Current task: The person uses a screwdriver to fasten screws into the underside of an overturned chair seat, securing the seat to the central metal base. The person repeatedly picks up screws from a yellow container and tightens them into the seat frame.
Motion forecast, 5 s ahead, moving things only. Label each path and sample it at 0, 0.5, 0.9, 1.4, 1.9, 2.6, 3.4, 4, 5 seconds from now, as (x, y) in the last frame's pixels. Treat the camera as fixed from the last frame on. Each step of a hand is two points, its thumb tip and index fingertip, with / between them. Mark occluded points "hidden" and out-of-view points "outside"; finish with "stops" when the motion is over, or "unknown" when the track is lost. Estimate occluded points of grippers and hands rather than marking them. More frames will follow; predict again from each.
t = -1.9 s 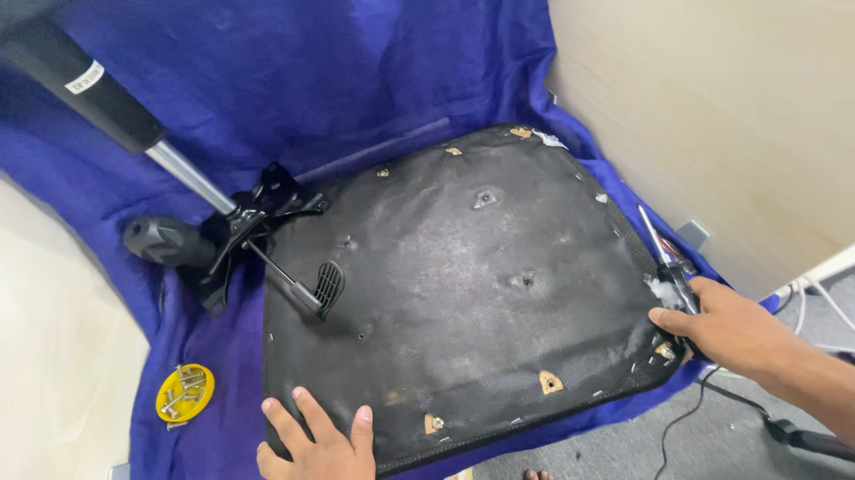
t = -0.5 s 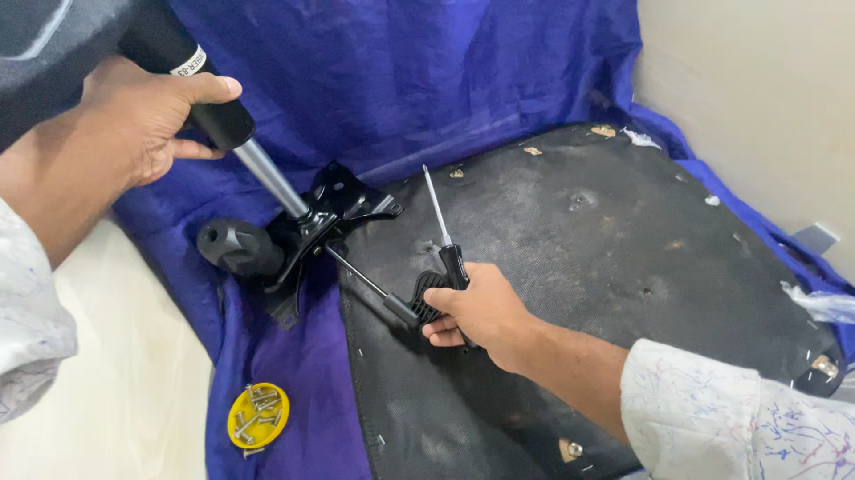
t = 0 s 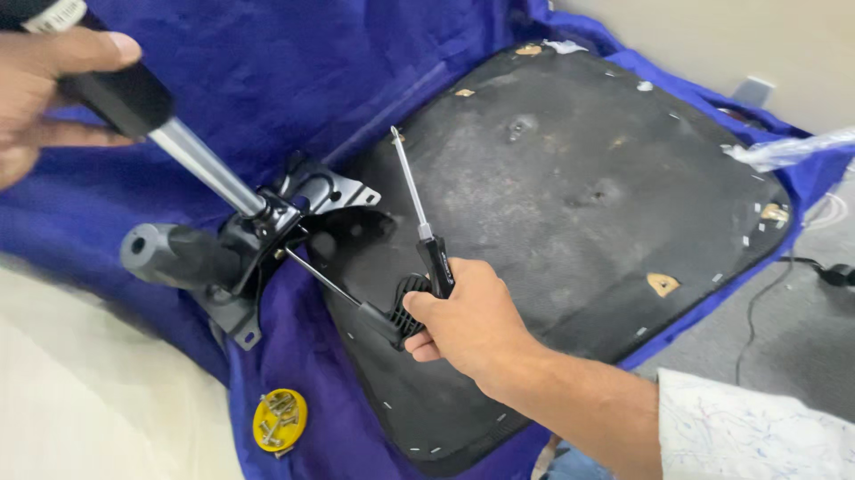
black-handled screwdriver: (429, 243) (657, 228) (774, 225) (771, 214) (802, 154) (801, 130) (758, 140) (744, 123) (725, 109)
chair base with gas cylinder and black metal mounting plate: (240, 195) (461, 132) (623, 119) (600, 101) (578, 80) (567, 100) (631, 101) (631, 101) (578, 120)
left hand: (153, 60)/(135, 53) outside outside (552, 235)/(503, 201) (533, 135)/(455, 94) (528, 150)/(467, 121) (650, 14)/outside (399, 18)/outside (567, 14)/(532, 2)
right hand: (414, 294)/(418, 303) (620, 278)/(619, 292) (765, 281)/(743, 279) (767, 268)/(760, 276) (835, 178)/(813, 145) (830, 144)/(805, 118) (785, 144)/(770, 127) (762, 104)/(758, 72) (756, 51)/(750, 40)

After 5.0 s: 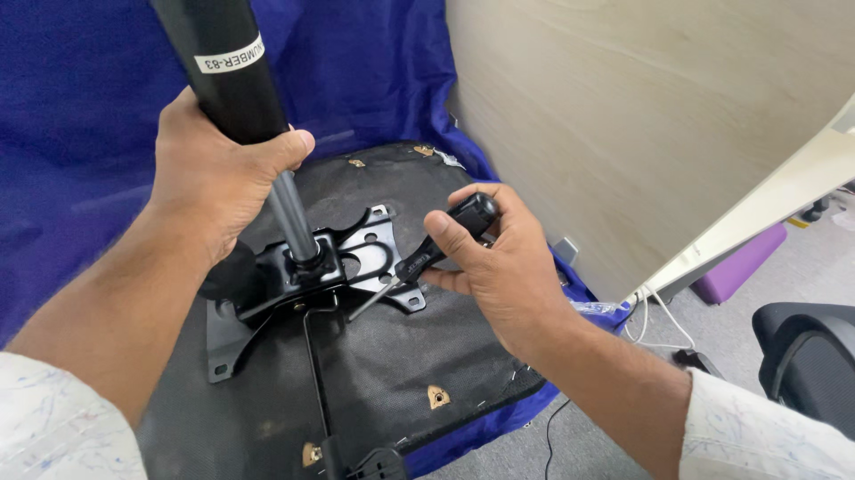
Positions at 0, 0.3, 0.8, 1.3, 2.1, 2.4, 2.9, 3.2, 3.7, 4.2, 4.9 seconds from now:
black-handled screwdriver: (421, 257) (432, 266) (470, 232) (458, 232) (440, 230) (421, 222) (425, 226) (429, 243) (426, 242) (442, 245) (437, 227)
chair base with gas cylinder and black metal mounting plate: (298, 236) (277, 237) (271, 235) (283, 239) (292, 220) (292, 216) (295, 221) (295, 221) (292, 226) (294, 231) (295, 234)
left hand: (305, 144)/(274, 126) (278, 142)/(241, 118) (275, 138)/(234, 114) (289, 136)/(247, 110) (298, 118)/(261, 85) (294, 123)/(267, 103) (238, 196)/(207, 163) (206, 361)/(187, 333) (224, 365)/(220, 358) (230, 378)/(222, 367) (217, 378)/(206, 368)
right hand: (435, 217)/(450, 206) (443, 229)/(454, 220) (467, 204)/(485, 183) (442, 210)/(462, 179) (413, 236)/(433, 201) (394, 229)/(407, 195) (411, 260)/(421, 249) (417, 287)/(425, 277) (420, 288)/(414, 288) (419, 291)/(413, 291) (413, 282)/(411, 278)

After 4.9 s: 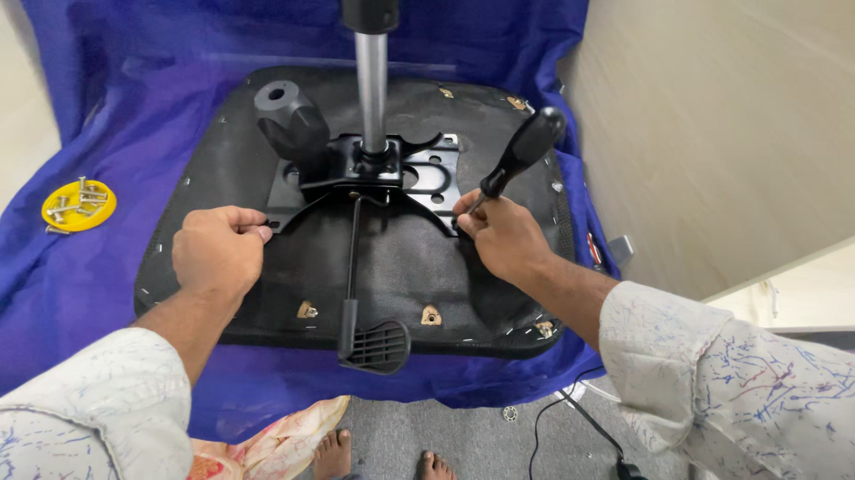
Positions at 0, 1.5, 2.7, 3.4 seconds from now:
black-handled screwdriver: (504, 173) (495, 196) (500, 200) (508, 179)
left hand: (266, 228)/(261, 217) (272, 226)/(269, 211) (342, 148)/(287, 112) (339, 156)/(298, 117)
right hand: (459, 216)/(459, 213) (453, 224)/(458, 235) (453, 223)/(461, 229) (449, 213)/(459, 221)

